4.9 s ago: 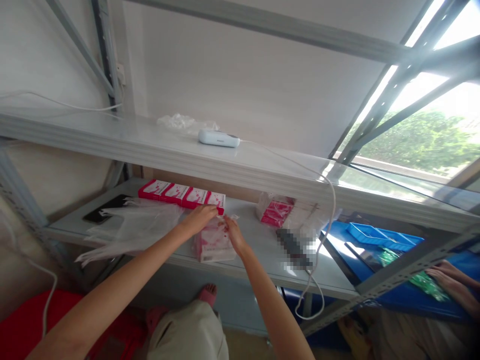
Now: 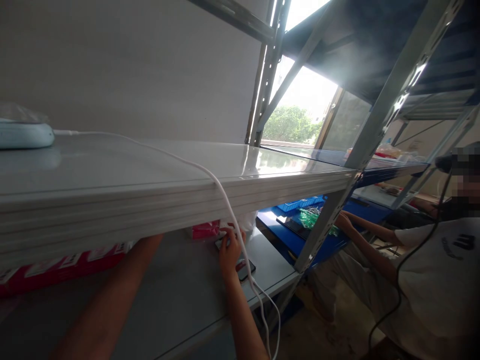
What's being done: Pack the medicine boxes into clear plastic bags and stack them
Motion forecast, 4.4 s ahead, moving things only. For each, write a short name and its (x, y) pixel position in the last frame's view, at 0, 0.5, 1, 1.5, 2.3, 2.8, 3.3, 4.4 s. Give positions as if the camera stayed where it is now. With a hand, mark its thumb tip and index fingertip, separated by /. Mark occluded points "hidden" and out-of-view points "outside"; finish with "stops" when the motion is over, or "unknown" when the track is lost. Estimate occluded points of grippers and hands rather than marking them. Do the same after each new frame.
clear plastic bag: outside outside outside outside outside outside (80, 328) (161, 288)
right hand: (229, 236)/(221, 231) (227, 236)/(220, 232) (213, 240)/(208, 238) (82, 350)/(75, 338) (93, 344)/(80, 341) (97, 345)/(78, 344) (136, 325)/(134, 306) (145, 343)/(137, 344)

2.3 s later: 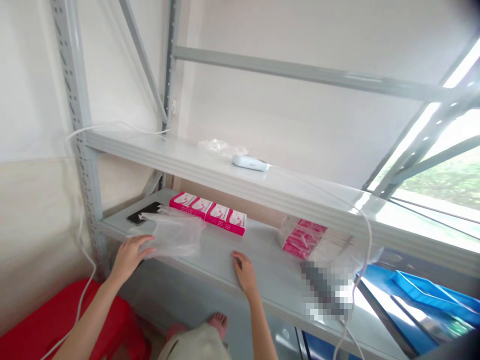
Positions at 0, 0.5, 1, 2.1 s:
clear plastic bag: (173, 234) (173, 235) (231, 251) (263, 263)
left hand: (152, 246)/(153, 240) (159, 240)/(159, 243) (254, 278)/(262, 275) (156, 244)/(173, 245)
right hand: (236, 262)/(230, 256) (239, 264)/(231, 257) (263, 268)/(254, 260) (260, 282)/(253, 280)

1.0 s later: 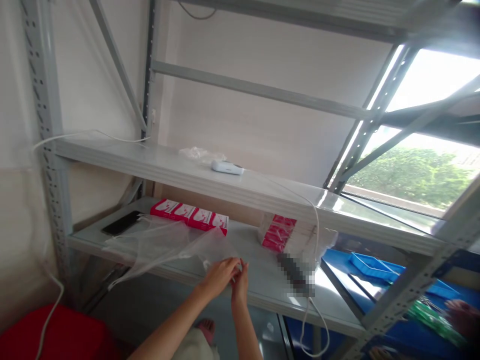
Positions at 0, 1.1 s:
clear plastic bag: (214, 252) (244, 260)
left hand: (234, 272)/(241, 268) (136, 254)/(155, 253)
right hand: (243, 263)/(235, 257) (241, 277)/(235, 277)

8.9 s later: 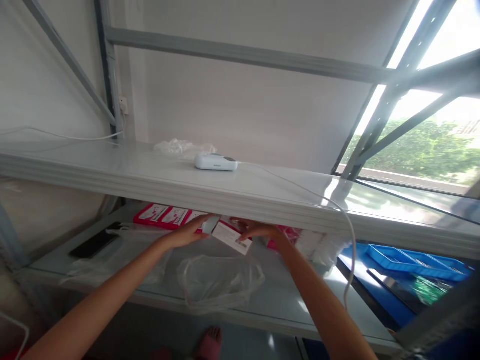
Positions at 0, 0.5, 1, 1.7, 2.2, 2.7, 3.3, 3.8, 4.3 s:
pink and white medicine box: (233, 235) (229, 309) (222, 293) (215, 259) (216, 277) stops
clear plastic bag: (219, 280) (219, 280) (219, 280) (215, 264) (212, 252) (211, 264) stops
left hand: (209, 236)/(214, 217) (209, 324)/(234, 259) (206, 296)/(219, 270) (194, 280)/(202, 267) (179, 236)/(185, 242) (198, 244)/(197, 229) (220, 239)/(223, 242) (220, 246)/(224, 232) (217, 256)/(217, 242)
right hand: (240, 242)/(229, 225) (249, 294)/(219, 258) (233, 277)/(220, 265) (222, 268)/(212, 245) (229, 246)/(236, 244) (229, 246)/(236, 230) (215, 241)/(220, 248) unknown

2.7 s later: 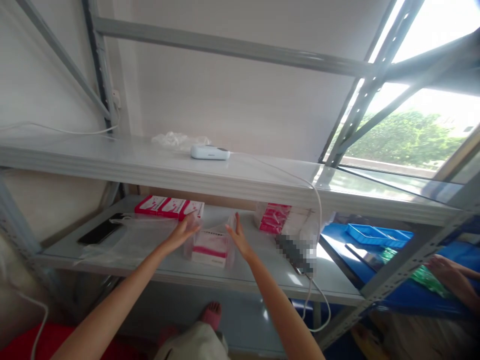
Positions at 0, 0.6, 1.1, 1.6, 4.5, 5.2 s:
pink and white medicine box: (211, 248) (211, 248) (211, 248) (211, 248) (211, 248) (244, 224)
clear plastic bag: (210, 244) (209, 246) (210, 246) (212, 244) (216, 246) (240, 222)
left hand: (198, 225)/(197, 213) (217, 220)/(219, 222) (218, 225)/(220, 214) (215, 234)/(214, 222) unknown
right hand: (226, 226)/(232, 213) (213, 221)/(217, 227) unknown

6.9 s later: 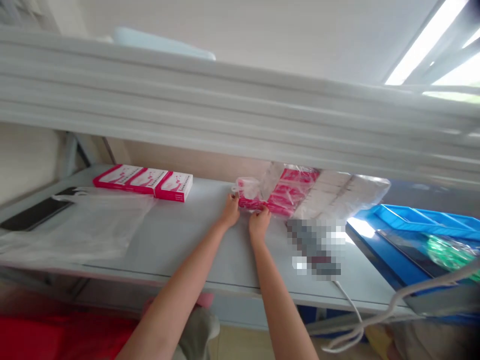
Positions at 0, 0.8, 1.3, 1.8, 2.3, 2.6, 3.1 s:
clear plastic bag: (90, 228) (90, 228) (78, 232) (94, 216) (206, 244) (212, 244) (205, 247)
left hand: (236, 210)/(243, 194) (66, 261)/(83, 235) (15, 241)/(19, 244) (53, 201)/(65, 199) (241, 301)/(237, 268) (175, 277)/(184, 265) (155, 263)/(164, 261)
right hand: (257, 215)/(260, 204) (227, 238)/(225, 228) (226, 240)/(225, 227) (226, 241)/(223, 231) (236, 235)/(240, 225) (236, 240)/(241, 223) (204, 277)/(209, 266)

